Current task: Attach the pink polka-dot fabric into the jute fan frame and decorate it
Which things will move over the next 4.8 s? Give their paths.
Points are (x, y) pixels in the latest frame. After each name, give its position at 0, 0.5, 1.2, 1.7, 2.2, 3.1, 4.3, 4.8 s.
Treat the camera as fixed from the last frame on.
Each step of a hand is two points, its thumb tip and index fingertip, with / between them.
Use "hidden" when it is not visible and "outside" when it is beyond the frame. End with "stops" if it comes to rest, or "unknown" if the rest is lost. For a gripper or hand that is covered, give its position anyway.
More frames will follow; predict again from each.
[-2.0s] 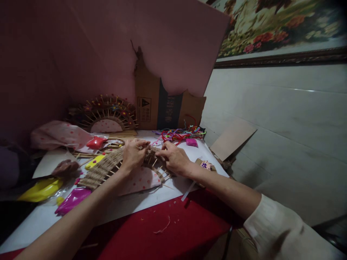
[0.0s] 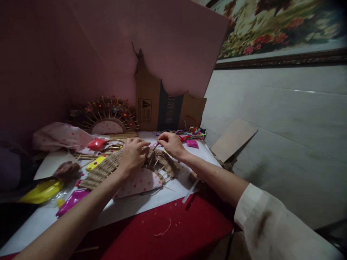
left hand: (149, 148)/(152, 145) (145, 159)/(152, 156) (153, 165)/(156, 161) (153, 165)/(148, 158) (155, 163)/(149, 158) (153, 159)/(148, 150) (159, 162)/(156, 151) (160, 161)/(157, 150)
right hand: (159, 140)/(157, 142) (164, 141)/(162, 141) stops

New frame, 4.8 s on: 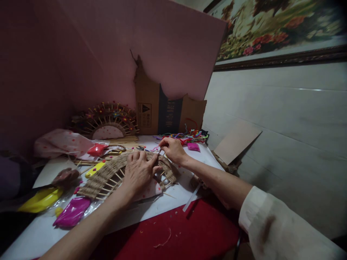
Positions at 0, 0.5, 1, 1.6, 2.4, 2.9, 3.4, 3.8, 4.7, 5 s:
colorful patterned hot glue gun: (202, 183) (202, 183) (202, 183) (202, 183) (215, 187) (214, 174) (214, 175) (226, 170) (257, 174) (243, 167)
small brown cardboard scrap: (195, 181) (195, 181) (195, 181) (195, 181) (195, 181) (195, 181) (195, 181) (195, 181) (202, 162) (188, 160)
left hand: (160, 166)/(157, 155) (160, 166)/(157, 155) (145, 156)/(145, 148) (131, 156)/(133, 150) (136, 155)/(134, 159) (135, 157)/(136, 159) (167, 194)/(169, 200) (190, 194)/(189, 193) (209, 179)/(207, 184) (208, 177)/(206, 181)
right hand: (164, 147)/(159, 147) (163, 147)/(159, 148) (156, 147)/(154, 146) (149, 149)/(149, 151) (205, 173)/(209, 172) (212, 179)/(219, 166) (210, 179)/(216, 169) (229, 179)/(239, 167) (265, 187)/(270, 177) (252, 180)/(256, 168)

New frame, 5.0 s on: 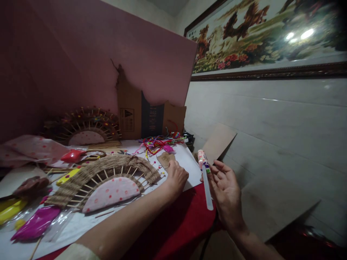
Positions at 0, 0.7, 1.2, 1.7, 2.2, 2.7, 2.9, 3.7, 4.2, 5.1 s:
colorful patterned hot glue gun: (203, 162) (137, 158) (98, 152) (104, 158) (114, 159) (121, 158) (123, 157) (123, 156) (118, 155) (117, 154)
left hand: (184, 176)/(182, 180) (142, 170)/(144, 163) (103, 156)/(107, 161) (106, 163)/(105, 172) (117, 169)/(119, 165) (122, 167)/(122, 168) (126, 166)/(125, 165) (125, 166)/(126, 167) (121, 167)/(122, 165) (117, 167)/(118, 162)
right hand: (208, 172)/(215, 163) (142, 182)/(150, 157) (130, 159)/(130, 160) (133, 156)/(130, 157) (141, 151)/(138, 153) stops

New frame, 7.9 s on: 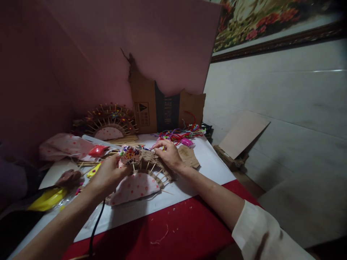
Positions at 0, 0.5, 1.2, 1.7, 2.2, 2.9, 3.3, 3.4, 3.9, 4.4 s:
jute fan frame with pink polka-dot fabric: (134, 175) (130, 174) (124, 178) stops
colorful patterned hot glue gun: (130, 154) (115, 160) (113, 170) (112, 171) stops
left hand: (132, 168)/(133, 168) (121, 174)/(121, 169) (119, 181)/(118, 179) (118, 183)/(117, 179) (117, 183)/(117, 177) (115, 184)/(116, 180) (116, 183)/(116, 179) (116, 183)/(116, 179) (117, 180)/(117, 176) (117, 180)/(114, 181)
right hand: (157, 148)/(155, 149) (153, 148)/(151, 149) (146, 150)/(144, 151) (147, 152)/(142, 153) (146, 151)/(141, 152) (146, 155)/(140, 157) (149, 152)/(140, 154) (150, 151)/(140, 153) (149, 156)/(138, 154) (153, 153)/(142, 148)

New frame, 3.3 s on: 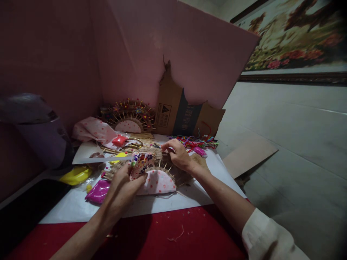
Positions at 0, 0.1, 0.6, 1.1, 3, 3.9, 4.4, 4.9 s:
right hand: (171, 151)/(163, 151) (172, 151)/(164, 151) (172, 155)/(162, 151) (175, 153)/(166, 146) (172, 161)/(161, 148) (170, 160)/(162, 150) (172, 160)/(163, 150) (177, 156)/(168, 146)

